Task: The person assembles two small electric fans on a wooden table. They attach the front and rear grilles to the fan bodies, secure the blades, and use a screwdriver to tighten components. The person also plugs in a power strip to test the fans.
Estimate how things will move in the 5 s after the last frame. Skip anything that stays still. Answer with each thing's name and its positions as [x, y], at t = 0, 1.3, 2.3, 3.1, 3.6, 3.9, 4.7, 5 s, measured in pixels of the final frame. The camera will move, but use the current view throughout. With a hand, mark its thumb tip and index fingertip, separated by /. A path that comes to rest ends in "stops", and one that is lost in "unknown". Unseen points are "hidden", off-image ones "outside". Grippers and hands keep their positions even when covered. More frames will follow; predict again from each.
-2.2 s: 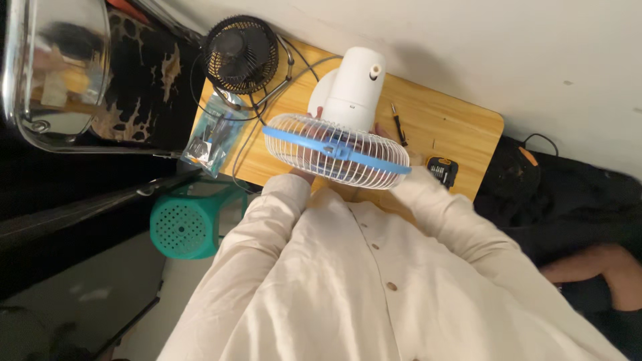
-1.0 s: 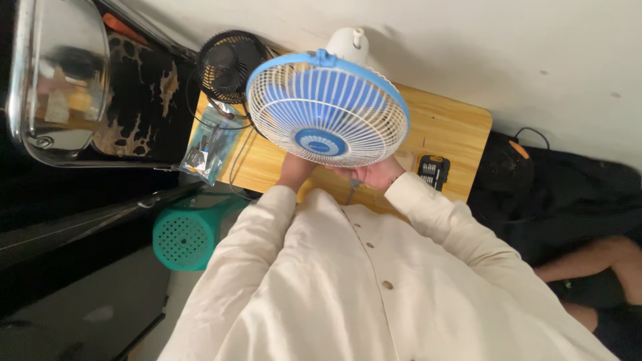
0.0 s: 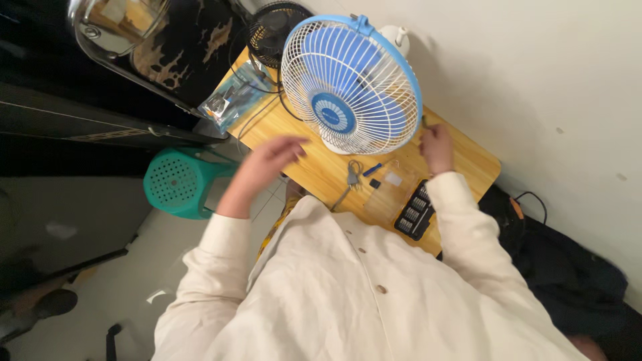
black and yellow screwdriver: [425, 124] [391, 79] [394, 87] [396, 93] [400, 88] [399, 90] [395, 76] [396, 81]
left hand: [298, 149]/[307, 140] [340, 55]/[349, 39] [344, 66]/[354, 52] [346, 67]/[356, 53] [346, 65]/[356, 52] [347, 65]/[355, 51] [338, 61]/[341, 49] [339, 60]/[342, 48]
right hand: [425, 129]/[423, 130] [391, 100]/[403, 85] [382, 99]/[409, 96] [392, 108]/[408, 102] [391, 112]/[412, 95] [399, 107]/[417, 96] [399, 99]/[410, 83] [400, 96]/[412, 95]

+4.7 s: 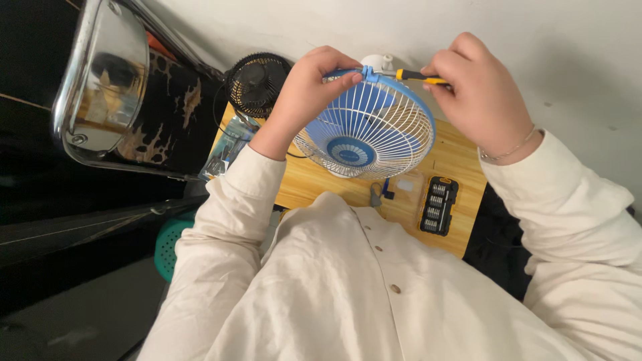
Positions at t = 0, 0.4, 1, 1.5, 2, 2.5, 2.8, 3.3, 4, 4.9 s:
left hand: [359, 79]/[358, 69] [360, 78]/[358, 68] [357, 76]/[360, 56] [359, 77]/[363, 59] [359, 74]/[360, 55] [361, 76]/[362, 60] stops

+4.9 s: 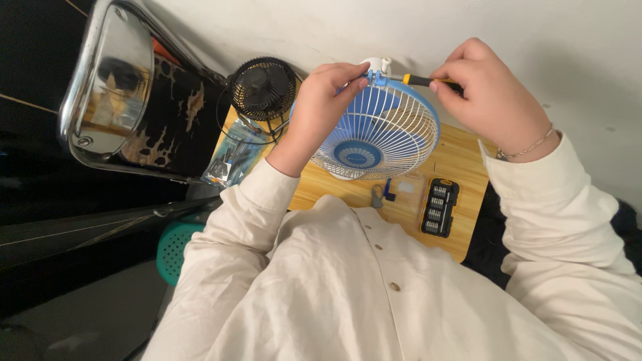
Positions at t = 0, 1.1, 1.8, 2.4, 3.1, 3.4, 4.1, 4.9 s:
right hand: [429, 91]/[435, 79] [430, 97]/[434, 82] [430, 97]/[430, 83] [432, 94]/[430, 83] [432, 97]/[436, 84] [433, 99]/[433, 83] [439, 91]/[442, 81] [421, 99]/[435, 92]

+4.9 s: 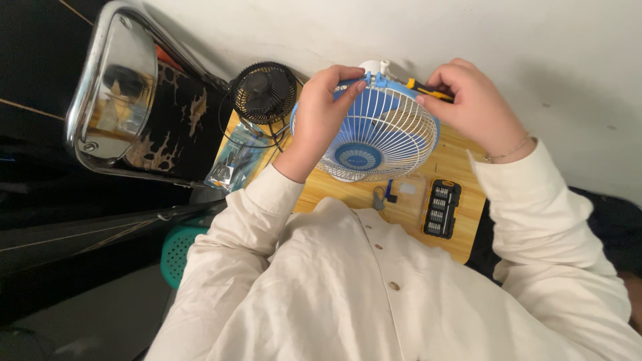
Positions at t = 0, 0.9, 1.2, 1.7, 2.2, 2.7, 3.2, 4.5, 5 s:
left hand: [361, 84]/[359, 72] [360, 85]/[358, 74] [360, 85]/[358, 75] [360, 85]/[360, 74] [357, 86]/[355, 77] [361, 86]/[329, 36] [361, 88]/[337, 42] [363, 85]/[343, 43] [363, 82]/[344, 43]

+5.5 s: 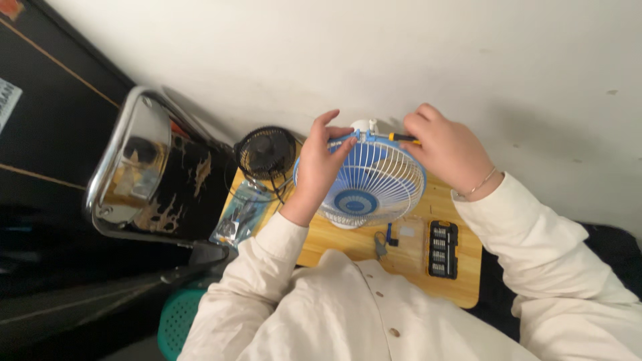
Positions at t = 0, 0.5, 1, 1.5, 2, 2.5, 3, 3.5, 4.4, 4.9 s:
black and yellow screwdriver: [403, 137] [405, 138] [405, 138] [408, 139] [406, 139] [405, 138] [402, 137] [421, 142] [421, 197] [429, 187]
left hand: [354, 139]/[335, 111] [355, 141]/[337, 111] [356, 142]/[340, 116] [356, 141]/[343, 116] [354, 141]/[346, 119] [355, 137]/[355, 124] [355, 134]/[360, 129] [349, 142]/[349, 122] [339, 185]/[317, 156] [311, 179]/[297, 168]
right hand: [403, 147]/[413, 134] [404, 149]/[412, 137] [409, 147]/[414, 138] [411, 148]/[413, 140] [414, 148]/[413, 139] [414, 147]/[409, 137] [413, 147]/[408, 135] [412, 152]/[416, 147] [417, 197]/[395, 178] [423, 190]/[414, 173]

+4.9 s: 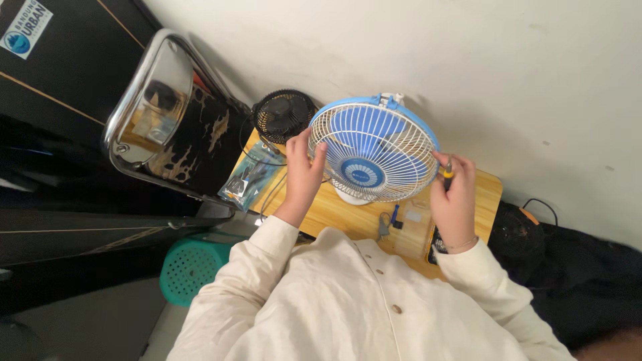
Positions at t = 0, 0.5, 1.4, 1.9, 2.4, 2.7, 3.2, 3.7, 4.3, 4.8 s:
white wire front grille: [369, 157] [373, 164] [372, 177] [369, 181] [343, 195] [331, 207] [316, 214] [271, 226] [158, 341] outside
blue plastic grille ring: [374, 146] [374, 146] [374, 146] [375, 150] [367, 148] [357, 166] [373, 197] [313, 196] [150, 318] outside
black and yellow screwdriver: [447, 174] [451, 181] [454, 199] [432, 173] [418, 153] [405, 163] [418, 187] [379, 185] [219, 240] [156, 318]
left hand: [323, 147]/[310, 133] [332, 154]/[315, 138] [331, 187]/[320, 159] [332, 187]/[317, 164] [309, 202]/[292, 181] [299, 215]/[283, 193] [284, 224]/[269, 203] [260, 257]/[242, 250] outside outside
right hand: [439, 176]/[435, 158] [442, 181]/[433, 172] [446, 194]/[434, 188] [409, 177]/[421, 151] [398, 156]/[421, 145] [390, 173]/[401, 156] [405, 197]/[415, 181] [368, 195]/[373, 175] [215, 249]/[216, 252] [152, 343]/[153, 323]

